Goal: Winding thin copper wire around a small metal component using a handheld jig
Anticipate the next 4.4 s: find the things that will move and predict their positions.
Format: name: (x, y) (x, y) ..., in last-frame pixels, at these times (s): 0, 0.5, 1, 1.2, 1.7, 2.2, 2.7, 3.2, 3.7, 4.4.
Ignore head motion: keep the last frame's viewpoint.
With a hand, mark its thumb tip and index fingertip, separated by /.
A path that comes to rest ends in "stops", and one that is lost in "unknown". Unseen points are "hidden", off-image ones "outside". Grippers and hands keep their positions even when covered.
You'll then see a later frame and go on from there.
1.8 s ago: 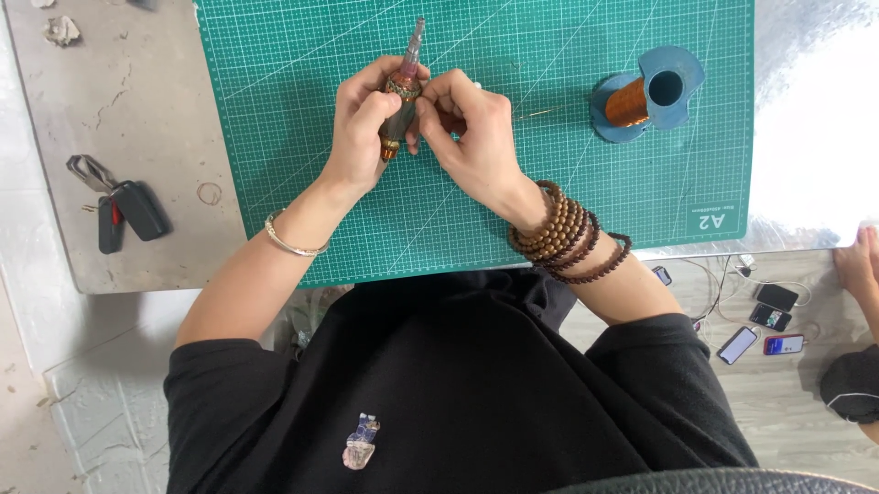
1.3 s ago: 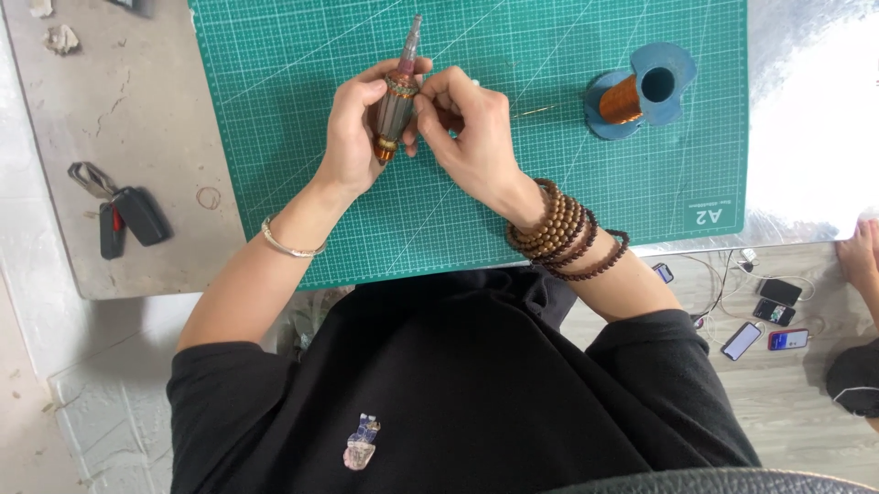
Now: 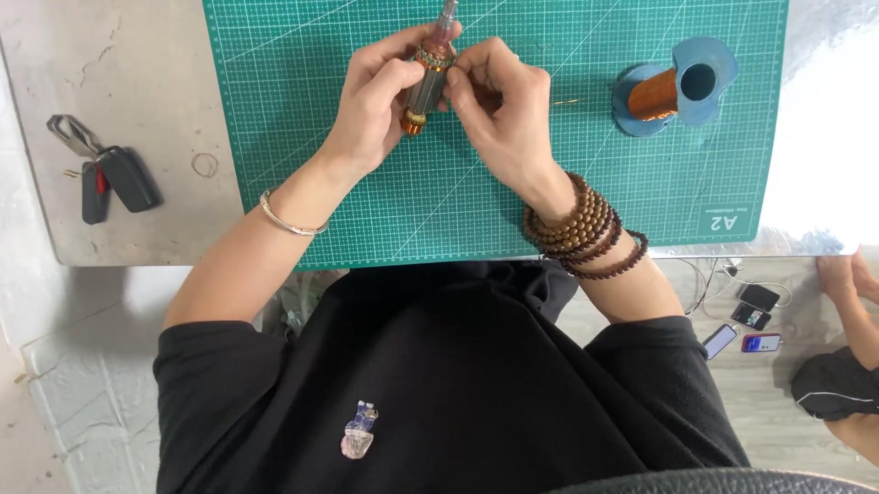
left hand: (422, 63)/(460, 30) (414, 58)/(461, 36) (427, 46)/(454, 24) (426, 41)/(453, 24) (433, 47)/(464, 32) (433, 70)/(461, 32) (429, 71)/(457, 49) (422, 69)/(454, 53) (420, 44)/(453, 21) (428, 45)/(459, 19)

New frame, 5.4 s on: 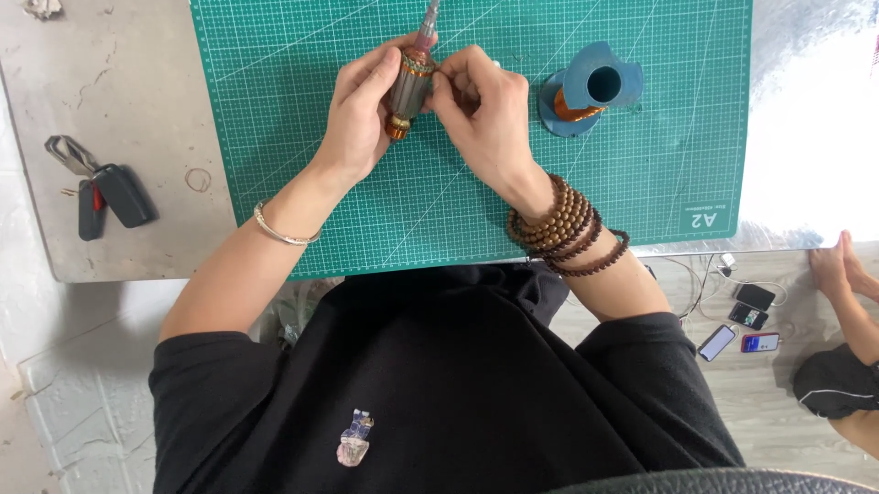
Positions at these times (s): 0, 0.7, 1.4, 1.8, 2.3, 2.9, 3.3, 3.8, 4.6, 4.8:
left hand: (398, 51)/(436, 39) (415, 76)/(441, 42) (406, 79)/(433, 57) (410, 80)/(436, 53) (401, 61)/(433, 38) (424, 65)/(430, 31) (414, 59)/(425, 31) (407, 52)/(429, 35) (415, 75)/(426, 61) (423, 72)/(427, 60)

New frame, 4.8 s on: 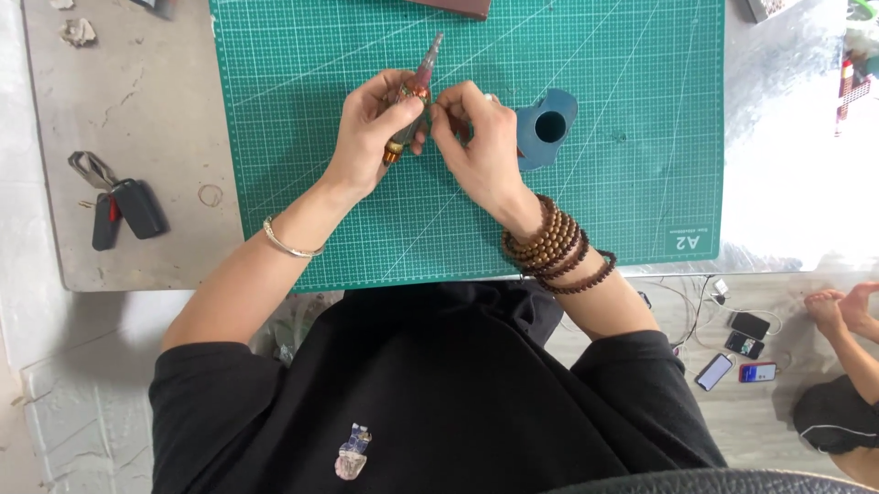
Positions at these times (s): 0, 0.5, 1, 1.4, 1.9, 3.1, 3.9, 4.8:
small metal motor armature: (407, 118) (415, 118) (418, 116) (414, 118) (408, 119) (406, 127) (420, 120) (381, 96)
blue spool of copper wire: (541, 132) (541, 132) (541, 132) (541, 132) (541, 132) (541, 132) (541, 132) (554, 156)
left hand: (423, 101)/(427, 92) (420, 91)/(443, 96) (409, 88)/(443, 78) (413, 107)/(439, 92) (410, 102)/(438, 98) (411, 114)/(435, 108) (437, 107)/(444, 83) (391, 73)/(404, 55)
right hand: (436, 108)/(442, 118) (438, 103)/(444, 117) (438, 108)/(441, 122) (436, 110)/(439, 124) (436, 111)/(436, 127) (434, 116)/(432, 133) (446, 114)/(444, 129) (545, 129)/(578, 160)

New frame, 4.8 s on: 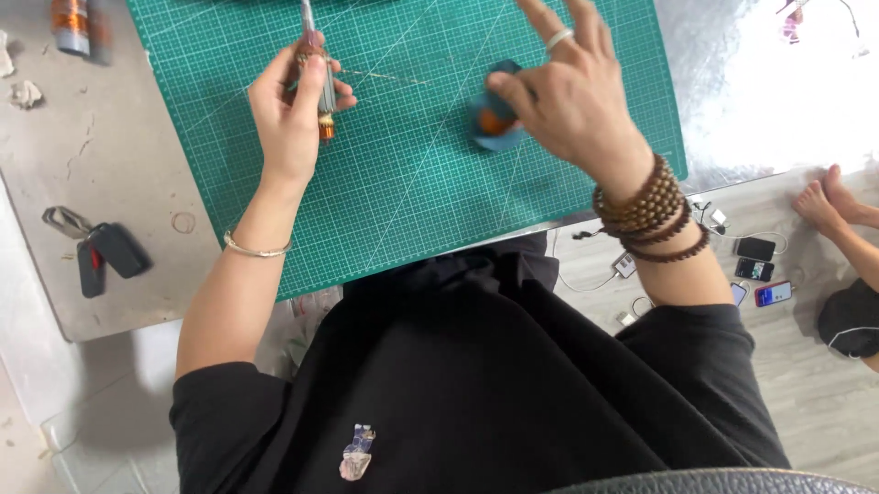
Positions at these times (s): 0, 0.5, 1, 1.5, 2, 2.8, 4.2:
small metal motor armature: (317, 85) (294, 71) (277, 64) (306, 76) (339, 90) (337, 103) (341, 102)
blue spool of copper wire: (501, 108) (540, 83) (568, 78) (593, 52) stops
left hand: (319, 60)/(331, 41) (282, 45)/(297, 28) (256, 34)/(279, 35) (297, 47)/(314, 33) (332, 67)/(345, 37) (336, 90)/(353, 66) (336, 88)/(361, 67)
right hand: (484, 83)/(525, 108) (539, 57)/(551, 66) (575, 44)/(601, 76) (603, 14)/(626, 42) (354, 93)/(351, 65) (352, 87)/(363, 96) (356, 83)/(364, 92)

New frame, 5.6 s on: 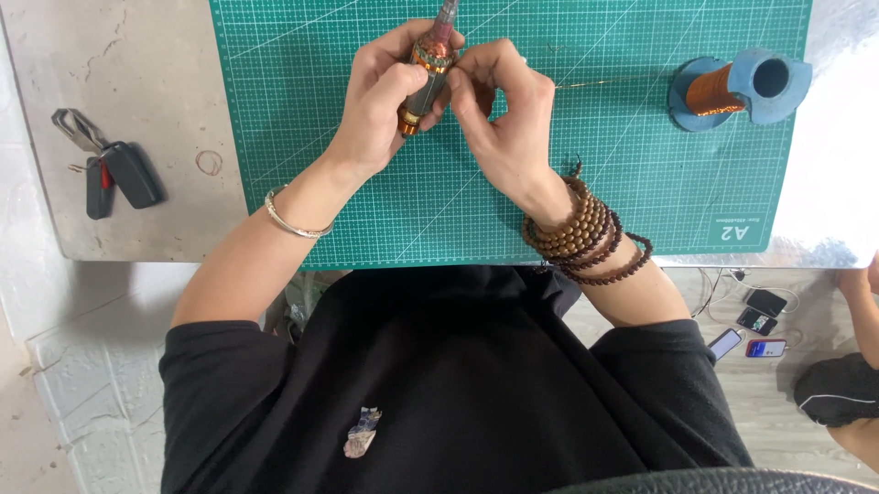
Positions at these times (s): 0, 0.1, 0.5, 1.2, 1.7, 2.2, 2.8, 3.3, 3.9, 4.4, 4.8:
small metal motor armature: (424, 82) (424, 83) (428, 81) (427, 83) (424, 84) (430, 80) (426, 81) (437, 72) (443, 68) (430, 72) (430, 74)
left hand: (427, 71)/(461, 50) (427, 71)/(460, 53) (430, 64)/(469, 31) (423, 69)/(463, 50) (427, 75)/(461, 55) (427, 62)/(462, 24) (426, 66)/(460, 43) (428, 48)/(468, 18) (429, 39)/(464, 18) (434, 62)/(463, 35) (434, 56)/(468, 38)
right hand: (454, 72)/(462, 86) (454, 72)/(462, 86) (457, 69)/(462, 82) (455, 73)/(461, 85) (452, 74)/(459, 90) (461, 71)/(466, 85) (456, 71)/(462, 83) (460, 62)/(468, 79) (468, 58)/(473, 73) (458, 70)/(463, 82) (459, 65)/(464, 79)

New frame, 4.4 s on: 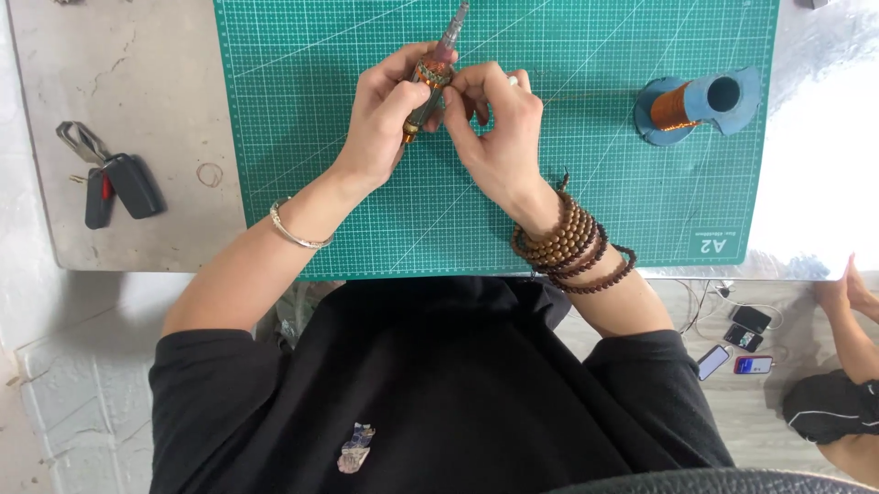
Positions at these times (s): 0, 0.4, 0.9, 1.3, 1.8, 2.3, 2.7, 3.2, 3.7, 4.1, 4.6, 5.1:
left hand: (429, 84)/(456, 60) (430, 78)/(461, 63) (427, 67)/(461, 41) (427, 76)/(458, 57) (428, 67)/(464, 57) (426, 60)/(452, 43) (430, 63)/(455, 49) (434, 71)/(463, 48) (437, 67)/(464, 49) (431, 64)/(466, 52) (439, 82)/(469, 50) (432, 74)/(464, 58)

